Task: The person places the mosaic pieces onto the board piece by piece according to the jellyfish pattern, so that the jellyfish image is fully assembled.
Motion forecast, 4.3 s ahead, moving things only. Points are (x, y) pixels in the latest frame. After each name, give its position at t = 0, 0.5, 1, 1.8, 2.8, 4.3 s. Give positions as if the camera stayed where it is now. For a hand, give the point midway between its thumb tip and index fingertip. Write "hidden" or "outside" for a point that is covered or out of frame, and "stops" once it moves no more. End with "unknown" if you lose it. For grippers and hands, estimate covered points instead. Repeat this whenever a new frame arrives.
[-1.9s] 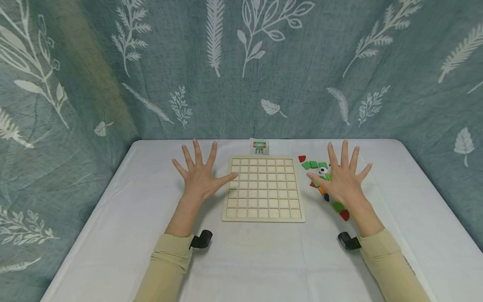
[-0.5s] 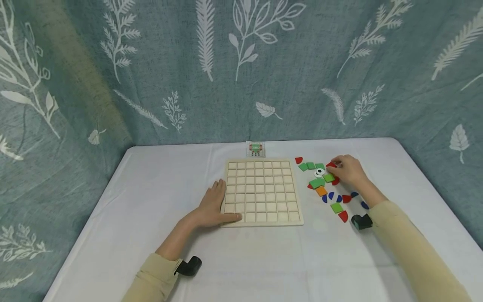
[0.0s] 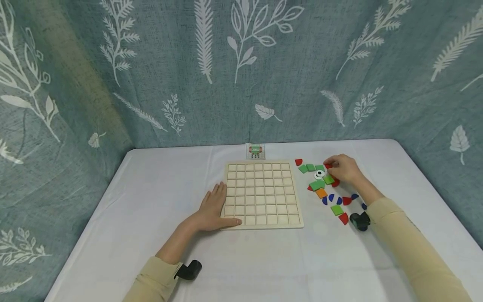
red quarter-circle tile: (328, 166) (329, 165) (317, 159) (275, 174) stops
green square tile: (303, 169) (303, 169) (303, 169) hidden (302, 165) (268, 175)
right hand: (315, 166) (317, 164) (304, 162) (266, 172) (291, 166) (292, 170)

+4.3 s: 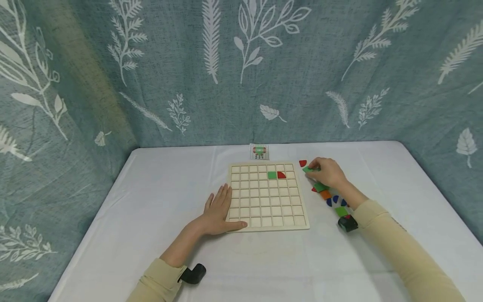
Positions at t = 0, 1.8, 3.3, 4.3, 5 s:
green square tile: (307, 169) (263, 175) stops
green square tile: hidden (320, 169) (254, 175) stops
right hand: (296, 171) (304, 170) (246, 177) (289, 165) (291, 169)

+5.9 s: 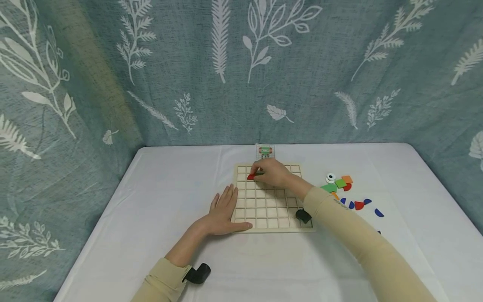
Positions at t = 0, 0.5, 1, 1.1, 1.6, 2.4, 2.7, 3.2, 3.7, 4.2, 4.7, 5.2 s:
right hand: (243, 177) (242, 176) (275, 169) (277, 171) (296, 168) (321, 173) (325, 177) (330, 183) (333, 182) (339, 179) (321, 194) (320, 194)

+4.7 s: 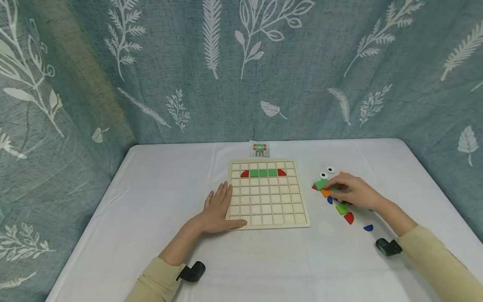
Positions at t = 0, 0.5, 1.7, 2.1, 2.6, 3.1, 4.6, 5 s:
orange square tile: (326, 192) (326, 193) (282, 180) stops
red quarter-circle tile: (314, 187) (314, 187) (314, 187) (314, 187) (319, 188) (315, 190) (283, 188) (284, 188)
right hand: (315, 191) (314, 190) (276, 179) (302, 183) (310, 187) (300, 190) (271, 190) (276, 185)

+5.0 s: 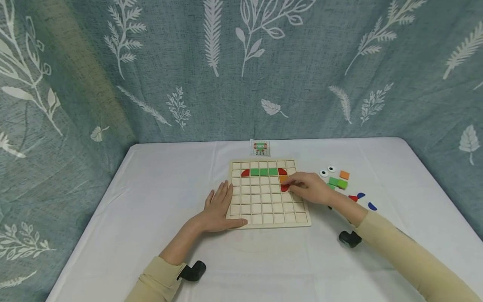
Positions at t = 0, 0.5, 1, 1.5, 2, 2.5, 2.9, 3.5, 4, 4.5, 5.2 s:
green square tile: (334, 181) (333, 181) (322, 180) (276, 189) stops
green square tile: (328, 189) (328, 189) (328, 189) (326, 190) (323, 190) (321, 191) (311, 193) (311, 191) (266, 189) stops
right hand: (276, 184) (320, 180) (310, 180) (268, 189) (286, 183) (310, 191) (304, 188) (300, 191) (258, 191) (272, 183) (326, 184)

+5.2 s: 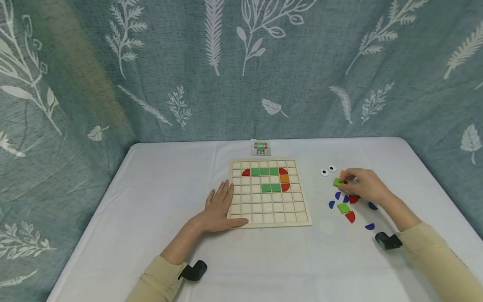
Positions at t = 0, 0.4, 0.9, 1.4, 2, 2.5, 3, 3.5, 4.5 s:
lime green square tile: (338, 182) (316, 188) (259, 189) stops
red quarter-circle tile: hidden hidden (343, 184) (343, 184) (338, 183) (329, 183) (262, 189) (245, 188) (246, 188)
right hand: (326, 184) (305, 190) (254, 191) (266, 181) (325, 183) (315, 184) (255, 191) (236, 191) (332, 174)

